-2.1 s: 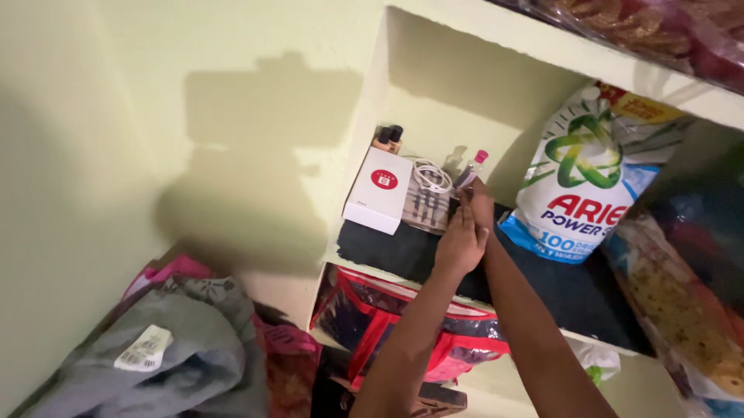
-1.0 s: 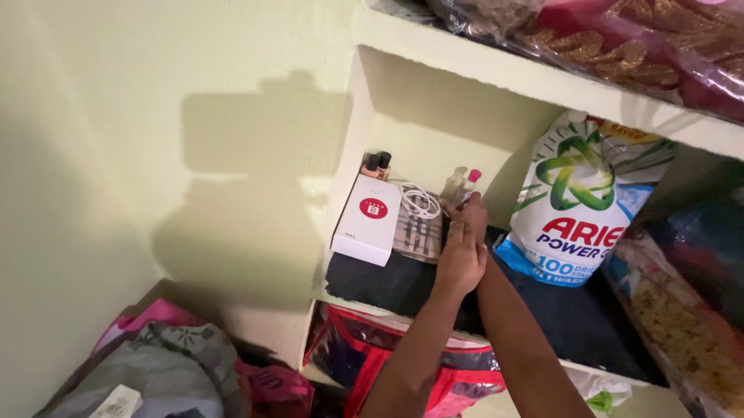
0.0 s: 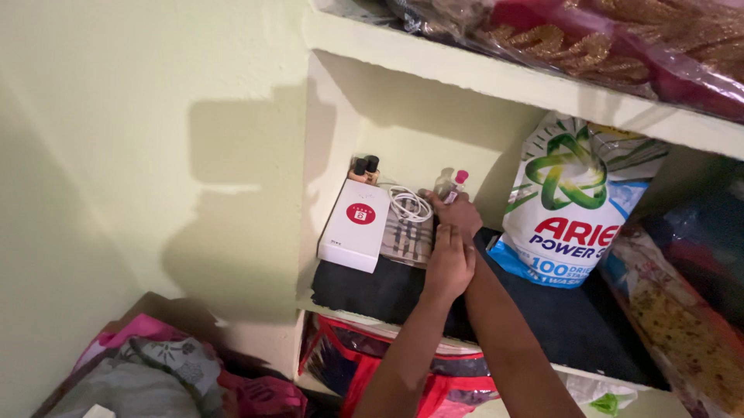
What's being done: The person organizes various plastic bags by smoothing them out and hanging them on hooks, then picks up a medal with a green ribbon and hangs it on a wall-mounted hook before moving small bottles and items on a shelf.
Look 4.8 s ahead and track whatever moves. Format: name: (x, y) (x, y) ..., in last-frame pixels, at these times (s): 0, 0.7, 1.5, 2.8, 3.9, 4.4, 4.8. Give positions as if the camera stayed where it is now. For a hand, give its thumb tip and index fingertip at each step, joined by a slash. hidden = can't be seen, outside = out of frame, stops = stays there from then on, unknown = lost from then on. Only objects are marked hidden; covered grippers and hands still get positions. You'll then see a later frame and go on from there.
white plastic bag with green contents: (602, 395) (602, 395) (602, 395) (602, 395) (598, 379) outside outside
left hand: (470, 247)/(455, 225) (467, 248)/(454, 226) (475, 259)/(475, 250) outside (593, 413)/(590, 388) outside outside
right hand: (426, 194)/(460, 202) (428, 196)/(460, 206) (465, 267)/(479, 271) outside outside outside outside

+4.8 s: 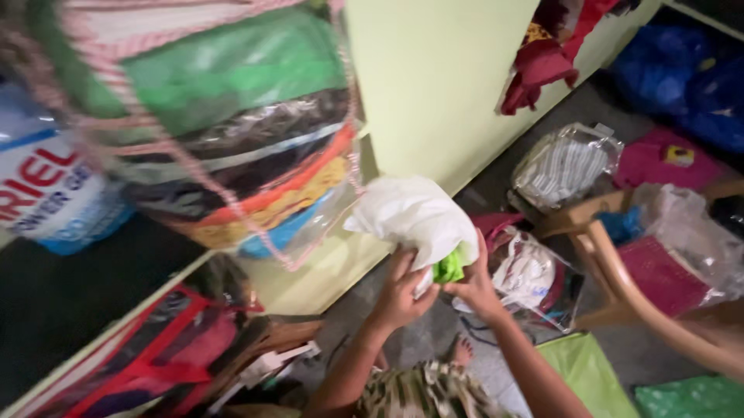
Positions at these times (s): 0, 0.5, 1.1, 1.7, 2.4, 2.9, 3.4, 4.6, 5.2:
white plastic bag with green contents: (416, 223) (428, 238) (491, 219) (391, 249) (344, 180) (345, 173) hidden (287, 225) (287, 225)
small pink cosmetic bottle: hidden hidden hidden hidden hidden hidden hidden (298, 239) (286, 312)
left hand: (438, 285)/(433, 259) (425, 349)/(429, 286) (413, 215)/(387, 168) (385, 266)/(363, 250) (346, 190)/(326, 173) (359, 183)/(327, 168) (359, 239)/(338, 231) (301, 315)/(296, 307) (283, 323)/(278, 316)
right hand: (442, 290)/(471, 237) (438, 299)/(464, 259) (519, 241)/(529, 221) (406, 292)/(404, 259) (486, 321)/(480, 300) (437, 290)/(428, 274) (377, 262)/(365, 245) (302, 246)/(303, 245) (289, 312)/(280, 307)

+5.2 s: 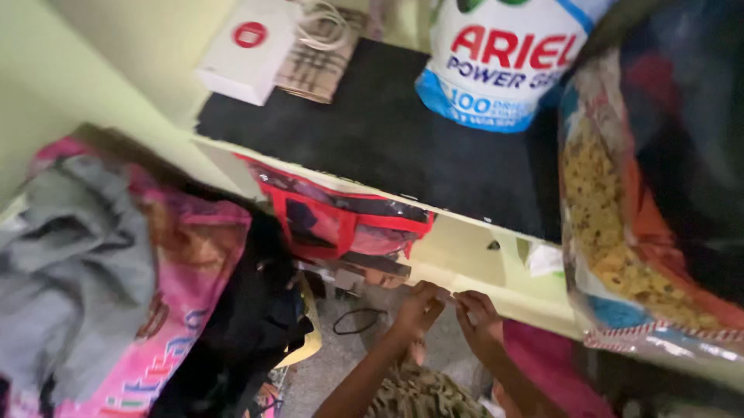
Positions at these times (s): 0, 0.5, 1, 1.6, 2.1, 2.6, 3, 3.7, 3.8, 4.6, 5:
small pink cosmetic bottle: (448, 297) (327, 232) (264, 45) (299, 27) (273, 42) (269, 37) (278, 52) (289, 53) (289, 53) (281, 40) (280, 40)
left hand: (441, 303)/(441, 294) (320, 257)/(309, 239) (283, 185)/(275, 154) (283, 79)/(273, 75) (278, 84)/(257, 64) (281, 80)/(262, 59) (280, 76)/(266, 59) (280, 75)/(267, 60) (280, 75)/(266, 59) (280, 75)/(257, 58) (279, 76)/(257, 61)
right hand: (460, 307)/(459, 296) (347, 229)/(341, 209) (261, 49)/(254, 31) (305, 33)/(304, 13) (279, 52)/(279, 34) (279, 52)/(276, 42) (280, 54)/(275, 41) (285, 63)/(285, 45) (285, 59)/(285, 41) (286, 53)/(280, 29) (287, 56)/(275, 27)

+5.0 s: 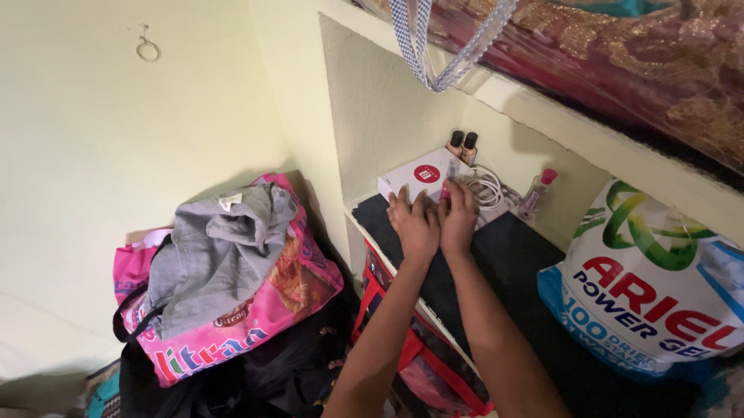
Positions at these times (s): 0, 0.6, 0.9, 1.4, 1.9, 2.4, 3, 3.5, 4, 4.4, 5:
small pink cosmetic bottle: (446, 188) (444, 178) (433, 178) (382, 211) stops
left hand: (431, 210)/(422, 193) (424, 209)/(405, 189) (397, 205)/(380, 196) (366, 214)/(366, 202) (372, 209)/(369, 202) (361, 291)/(361, 279) (356, 364)/(363, 347) outside outside outside outside
right hand: (444, 200)/(448, 180) (439, 204)/(441, 192) (433, 200)/(435, 186) (392, 223)/(386, 213) (402, 222)/(392, 211) (414, 223)/(405, 213) (392, 299)/(391, 298) outside outside outside outside

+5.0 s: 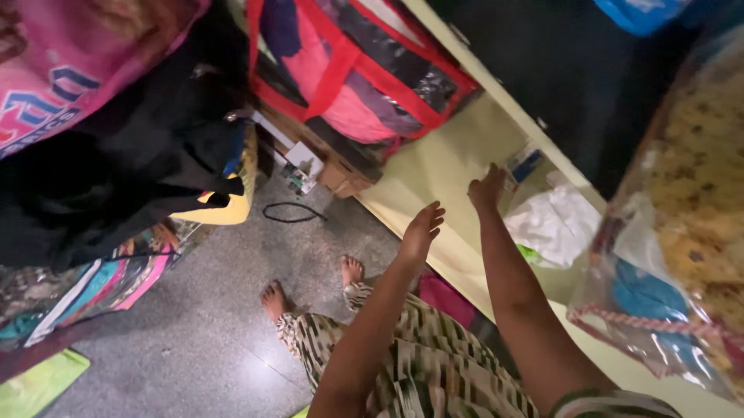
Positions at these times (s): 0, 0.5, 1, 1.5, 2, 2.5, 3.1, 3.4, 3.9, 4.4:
small white and red tube: (506, 175) (438, 155) (388, 184) (226, 90) outside outside outside outside outside outside
left hand: (427, 210)/(438, 203) (389, 197)/(401, 189) (356, 200)/(362, 188) (268, 117)/(243, 77) outside outside outside outside outside outside
right hand: (475, 177)/(494, 155) (416, 193)/(416, 167) (390, 208)/(390, 200) (293, 153)/(281, 139) outside outside outside outside outside outside

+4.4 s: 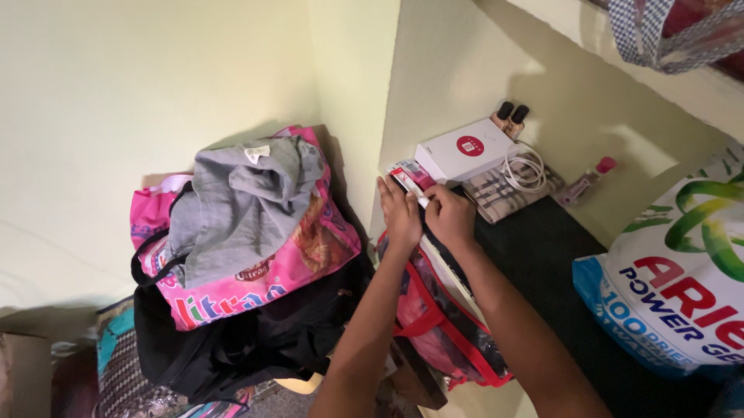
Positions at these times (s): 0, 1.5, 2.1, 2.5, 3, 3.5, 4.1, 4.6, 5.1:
left hand: (411, 193)/(387, 177) (389, 300)/(374, 287) outside/(365, 405) outside outside outside outside outside outside
right hand: (435, 197)/(429, 194) (468, 213)/(459, 212) (389, 414)/(383, 406) outside outside outside outside outside outside

